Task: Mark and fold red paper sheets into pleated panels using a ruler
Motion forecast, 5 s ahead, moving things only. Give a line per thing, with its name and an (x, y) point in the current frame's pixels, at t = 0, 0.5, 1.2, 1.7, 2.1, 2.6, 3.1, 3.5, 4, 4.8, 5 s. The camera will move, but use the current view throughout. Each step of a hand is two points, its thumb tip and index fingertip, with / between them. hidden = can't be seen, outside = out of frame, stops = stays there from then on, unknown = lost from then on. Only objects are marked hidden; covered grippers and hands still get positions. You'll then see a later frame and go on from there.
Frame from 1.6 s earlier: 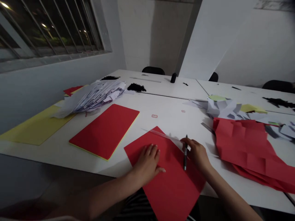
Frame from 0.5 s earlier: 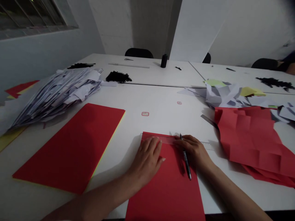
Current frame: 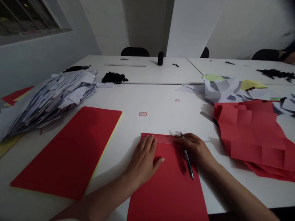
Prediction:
black pen: (187, 157) (187, 155) (187, 154) (189, 153) (200, 146) (213, 134) (174, 121) (173, 121) (173, 122) (183, 153) (188, 155)
left hand: (161, 158)/(157, 141) (161, 158)/(158, 140) (161, 156)/(159, 139) (161, 156)/(159, 139) (161, 157)/(159, 139) (161, 157)/(158, 140) (162, 157)/(157, 139) (162, 156)/(158, 139) (162, 156)/(159, 139) (161, 155)/(161, 140) (158, 156)/(170, 151)
right hand: (183, 144)/(174, 140) (184, 143)/(174, 139) (182, 143)/(175, 138) (182, 141)/(176, 137) (190, 134)/(187, 130) (191, 126)/(185, 128) (161, 127)/(165, 130) (161, 128)/(166, 131) (162, 128)/(166, 131) (176, 143)/(168, 142) (182, 146)/(172, 144)

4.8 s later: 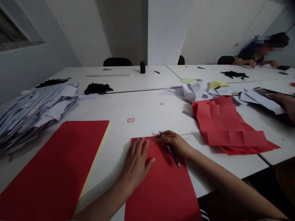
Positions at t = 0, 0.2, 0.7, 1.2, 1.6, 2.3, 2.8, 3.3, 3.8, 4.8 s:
clear plastic ruler: (163, 139) (166, 140) (179, 140) stops
black pen: (171, 150) (175, 152) (192, 154) (188, 147) (189, 147) (190, 147) (190, 147) (196, 143) (165, 123) (164, 125)
left hand: (152, 157)/(151, 143) (150, 158)/(160, 152) (154, 158)/(152, 159) (158, 159)/(162, 145) stops
right hand: (164, 143)/(157, 143) (169, 144)/(161, 144) (186, 144)/(179, 142) (181, 142)/(178, 137) (183, 141)/(179, 137) (182, 141)/(179, 136) (182, 141)/(180, 137) (186, 137)/(182, 132) (153, 131)/(157, 132) (153, 133)/(159, 134)

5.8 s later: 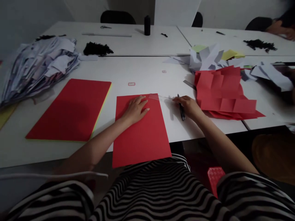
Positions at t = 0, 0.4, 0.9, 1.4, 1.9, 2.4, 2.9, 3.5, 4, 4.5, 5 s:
red paper sheet: (140, 127) (138, 129) (139, 124) (134, 121) (135, 119) (139, 112) stops
clear plastic ruler: (170, 99) (169, 100) (161, 109) (151, 119) (154, 122) (155, 119) (158, 115) stops
black pen: (181, 109) (177, 112) (171, 119) (155, 111) (166, 100) (175, 90) stops
left hand: (148, 109)/(148, 102) (144, 118)/(141, 108) (148, 124)/(155, 118) (139, 120)/(142, 115) (151, 109)/(149, 98) (151, 109)/(149, 97) (152, 106)/(148, 96) stops
right hand: (177, 104)/(173, 101) (179, 105)/(171, 101) (176, 112)/(170, 109) (155, 105)/(153, 101) (175, 92)/(168, 85) (167, 92)/(164, 88) (168, 89)/(165, 86) (167, 90)/(164, 88) (165, 99)/(164, 98) stops

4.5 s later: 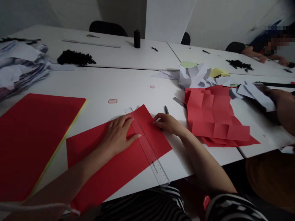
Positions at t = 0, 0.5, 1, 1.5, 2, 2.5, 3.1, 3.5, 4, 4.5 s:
red paper sheet: (115, 150) (115, 150) (115, 150) (115, 150) (115, 150) (115, 150) (113, 158) stops
right hand: (154, 124)/(154, 124) (154, 124)/(154, 124) (153, 125)/(153, 125) (153, 125)/(154, 125) (154, 124)/(154, 123) (154, 124)/(154, 123) (155, 124)/(149, 125) (154, 124)/(145, 119) stops

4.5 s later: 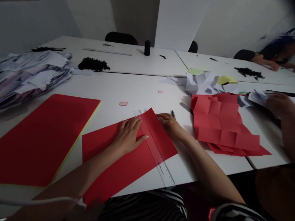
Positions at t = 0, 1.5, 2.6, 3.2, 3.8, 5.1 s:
red paper sheet: (125, 153) (118, 158) (116, 161) (116, 161) (115, 161) (112, 165)
clear plastic ruler: (153, 148) (158, 159) (161, 164) (160, 163) (158, 161) (153, 158)
left hand: (146, 135)/(143, 121) (141, 137)/(141, 123) (139, 137)/(142, 123) (145, 135)/(141, 125) (142, 137)/(140, 124) (140, 137)/(141, 126)
right hand: (160, 126)/(152, 122) (153, 133)/(145, 124) (171, 160)/(159, 152) (174, 157)/(166, 155) (153, 129)/(149, 131) (149, 126)/(143, 124)

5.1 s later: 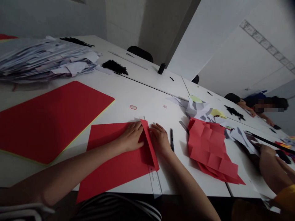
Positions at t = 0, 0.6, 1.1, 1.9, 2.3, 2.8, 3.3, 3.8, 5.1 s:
red paper sheet: (119, 157) (119, 156) (119, 156) (119, 157) (119, 157) (122, 156) (134, 150) (136, 148) (136, 147)
clear plastic ruler: (151, 163) (151, 162) (152, 162) (153, 171) (154, 171) (149, 157) (143, 155) (139, 154) (140, 151)
left hand: (144, 140)/(146, 131) (145, 140)/(146, 130) (144, 140)/(146, 129) (144, 140)/(147, 128) (143, 140)/(147, 129) (146, 141)/(150, 132) (142, 138)/(144, 129) (138, 139)/(140, 129) (139, 143)/(140, 128)
right hand: (153, 133)/(148, 129) (151, 124)/(147, 121) (155, 132)/(150, 129) (166, 159)/(158, 155) (174, 178)/(166, 177) (156, 126)/(157, 118) (165, 128)/(162, 124) (163, 126)/(161, 127) (165, 127)/(162, 128)

